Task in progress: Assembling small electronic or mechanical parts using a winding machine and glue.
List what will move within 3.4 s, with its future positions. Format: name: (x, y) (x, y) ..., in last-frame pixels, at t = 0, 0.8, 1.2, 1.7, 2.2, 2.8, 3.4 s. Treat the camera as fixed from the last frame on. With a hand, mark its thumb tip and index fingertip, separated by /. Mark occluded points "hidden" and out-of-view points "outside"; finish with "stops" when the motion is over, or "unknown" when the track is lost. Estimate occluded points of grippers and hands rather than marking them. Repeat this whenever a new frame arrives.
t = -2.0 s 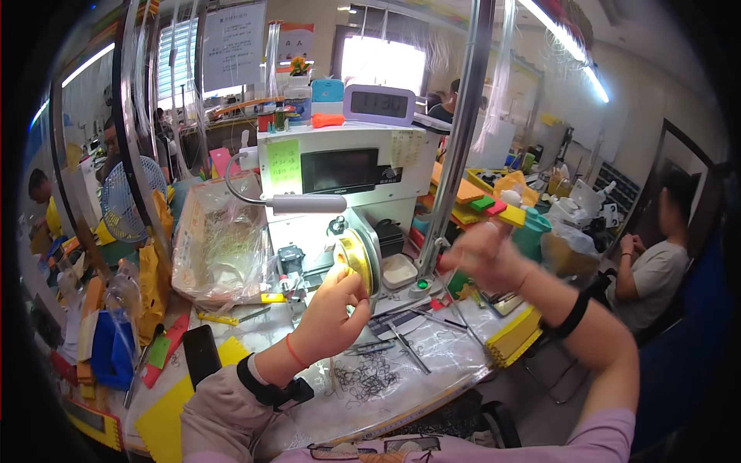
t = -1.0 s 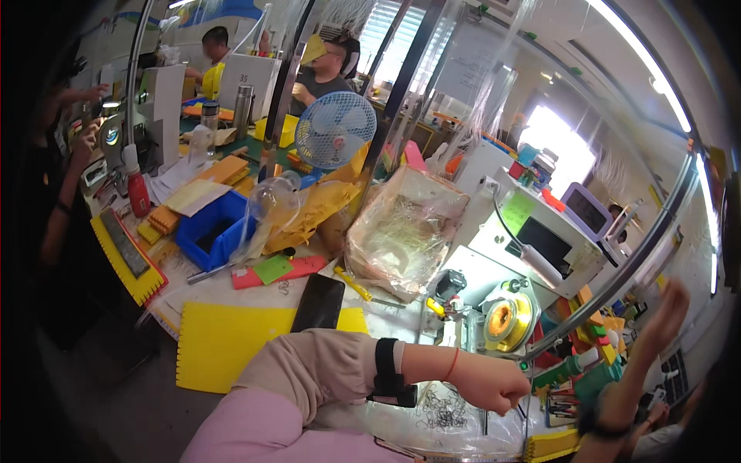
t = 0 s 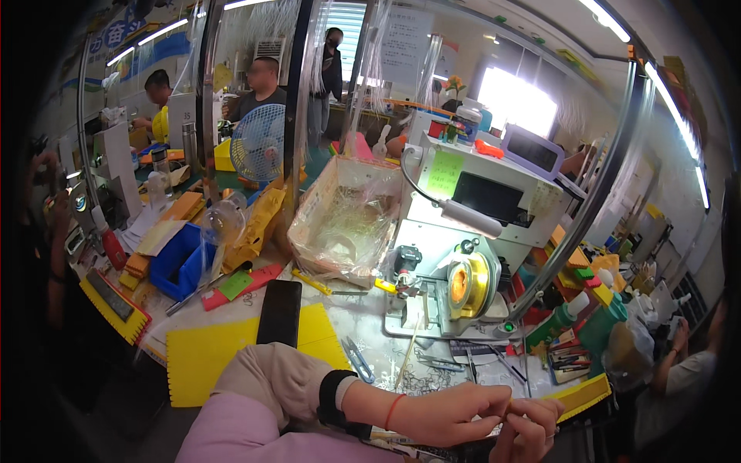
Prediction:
left hand: (497, 424)/(494, 420) (473, 422)/(484, 419) (483, 428)/(519, 403) (518, 429)/(544, 419) (519, 431)/(544, 419) (502, 438)/(528, 426) (422, 395)/(445, 386)
right hand: (507, 419)/(514, 414) (486, 435)/(494, 432) (607, 432)/(607, 433) (584, 404)/(583, 405) (579, 412)/(582, 412) (601, 394)/(602, 395) (653, 83)/(648, 79)

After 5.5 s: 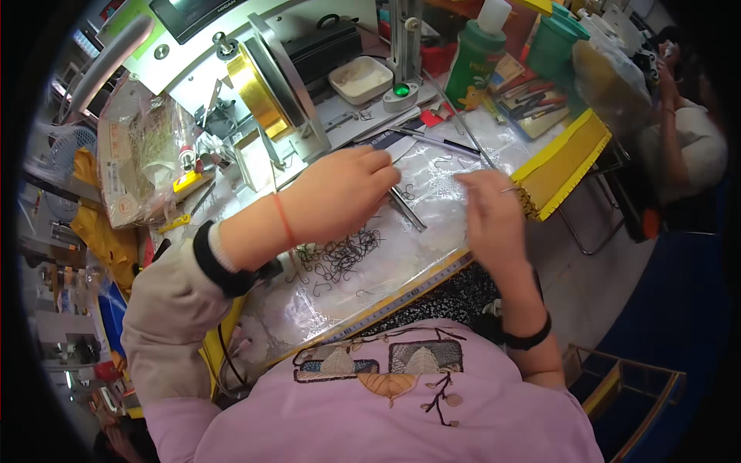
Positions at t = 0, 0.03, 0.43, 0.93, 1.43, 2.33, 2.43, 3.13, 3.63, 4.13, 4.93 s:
spool of yellow line: (257, 93) (257, 93) (257, 93) (257, 93) (257, 93) (257, 93) (257, 93) (257, 93) (278, 82) (261, 91) (261, 91)
small dark fishhook: hidden hidden (400, 194) (387, 186) (205, 120) hidden hidden hidden hidden hidden hidden
left hand: (378, 200)/(393, 182) (382, 196)/(396, 180) (394, 187)/(402, 179) (374, 205)/(367, 197) (204, 131)/(197, 134) (201, 200)/(184, 175) (214, 207)/(189, 184) (236, 203)/(213, 158) (296, 72)/(308, 65) (206, 169)/(206, 143) (182, 170)/(182, 158)
right hand: (474, 194)/(461, 177) (465, 196)/(451, 181) (427, 213)/(408, 201) (390, 189)/(397, 186) (223, 221)/(215, 215) (214, 130)/(223, 132) (213, 130)/(223, 132) (407, 53)/(401, 56) (328, 57)/(314, 56) (327, 61)/(314, 66) (335, 77)/(363, 43)

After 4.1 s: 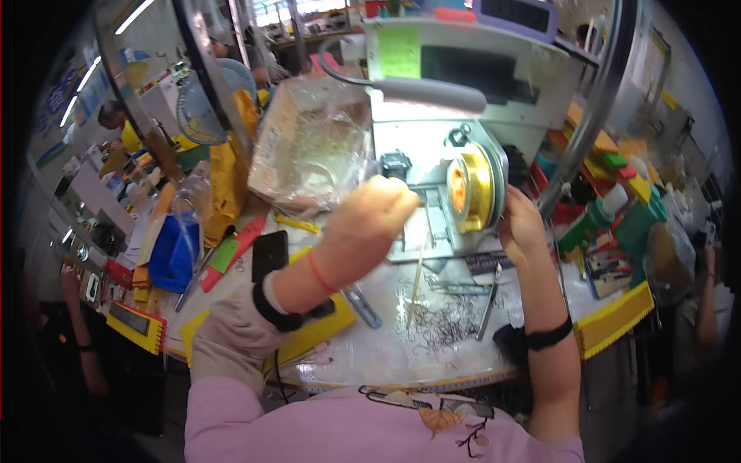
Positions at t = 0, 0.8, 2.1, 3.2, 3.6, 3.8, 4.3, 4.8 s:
thin wooden applicator stick: (415, 289) (415, 289) (415, 289) (415, 289) (415, 289) (415, 289) (431, 258) (439, 246)
left hand: (399, 215)/(415, 198) (362, 195)/(372, 188) (375, 201)/(373, 195) (439, 146)/(459, 133) (411, 193)/(420, 197) (404, 178)/(406, 181) (393, 169)/(396, 178) (396, 157)/(402, 167)
right hand: (501, 184)/(489, 180) (558, 237)/(573, 223) (427, 198)/(421, 195) (413, 209)/(414, 216) (414, 187)/(413, 197) (410, 230)/(407, 235) (423, 269)/(426, 255) (439, 272)/(438, 255)

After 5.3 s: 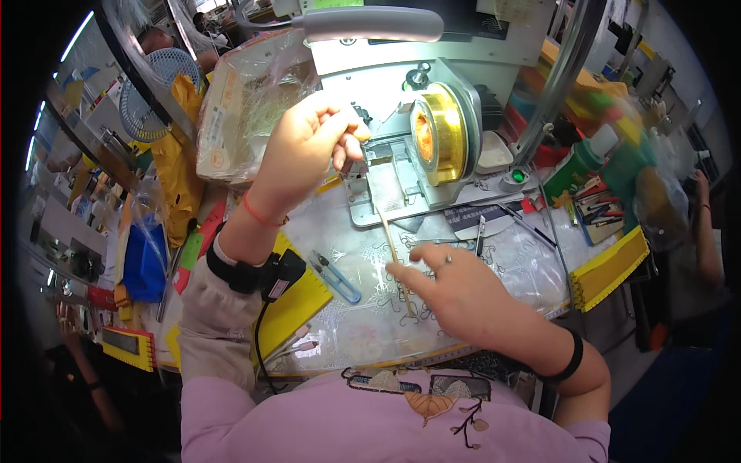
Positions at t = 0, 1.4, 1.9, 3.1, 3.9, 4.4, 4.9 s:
gray-blue thread snips: hidden (442, 244) (442, 244) (528, 268) (469, 296) (528, 277) (487, 322)
long metal clipper tool: (479, 237) (480, 247) (508, 223) (520, 238) stops
left hand: (346, 114)/(356, 127) (349, 140)/(361, 134) (352, 142)/(348, 140) (356, 142)/(350, 144) (358, 139)/(356, 131) (350, 138)/(355, 117) (359, 140)/(365, 121)
right hand: (430, 288)/(402, 262) (468, 270)/(472, 258) (515, 253)/(507, 240) (516, 267)/(523, 258) (475, 293)/(461, 279) (514, 270)/(510, 261) (477, 315)/(477, 306)

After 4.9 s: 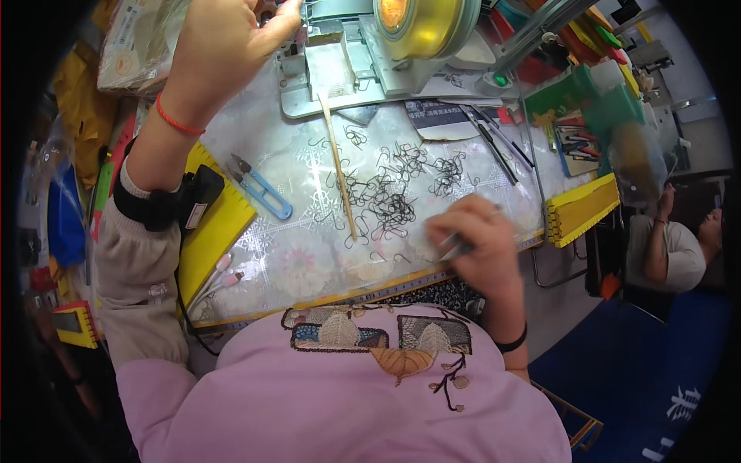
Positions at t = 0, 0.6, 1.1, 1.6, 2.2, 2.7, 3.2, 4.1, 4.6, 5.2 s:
gray-blue thread snips: (452, 245) (441, 200) (456, 208) (440, 201) (347, 92) (333, 60) (336, 51) (347, 31) (366, 2) outside
left hand: (295, 2)/outside (286, 9)/(276, 6) (297, 20)/(294, 11) outside (290, 21)/outside (300, 21)/(293, 13) (282, 18)/outside outside (288, 21)/(274, 17) (310, 9)/outside
right hand: (439, 236)/(440, 225) (436, 204)/(424, 188) (438, 197)/(437, 191) (420, 199)/(418, 184) (340, 52)/(298, 90) (339, 26)/(299, 57) (335, 26)/(309, 54) (325, 29)/(327, 30) outside/(331, 11) (336, 2)/(330, 18)

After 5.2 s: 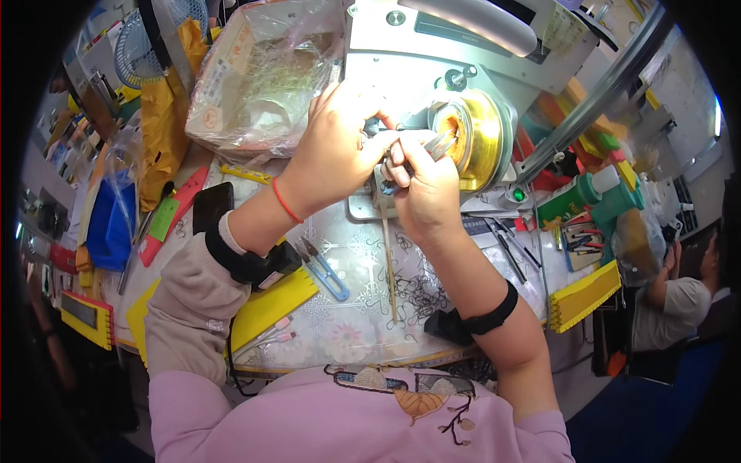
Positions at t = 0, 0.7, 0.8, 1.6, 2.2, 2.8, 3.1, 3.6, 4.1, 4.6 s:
white glue bottle: (604, 179) (604, 179) (604, 179) (604, 179) (568, 211) (519, 187) (593, 189) (610, 182) (610, 182) hidden
gray-blue thread snips: (433, 144) (407, 155) (406, 155) (480, 273) stops
long metal clipper tool: (508, 253) (508, 253) (508, 253) (508, 253) (508, 253) (508, 253) (508, 253) (508, 253) (521, 247) (531, 245)
left hand: (388, 135)/(384, 124) (380, 156)/(383, 150) (380, 156)/(382, 151) (387, 183)/(392, 183) (398, 197)/(409, 195) (398, 197)/(406, 193) (394, 189)/(403, 191) (399, 195)/(407, 198) (404, 213)/(409, 214) (404, 195)/(409, 194)
right hand: (407, 133)/(402, 148) (399, 157)/(396, 165) (398, 159)/(395, 166) (522, 224)/(546, 204) (574, 208)/(566, 164) (552, 181)/(502, 151) (639, 175)/(608, 154) (619, 188)/(638, 190) (533, 258)/(540, 253) (508, 230)/(513, 215)

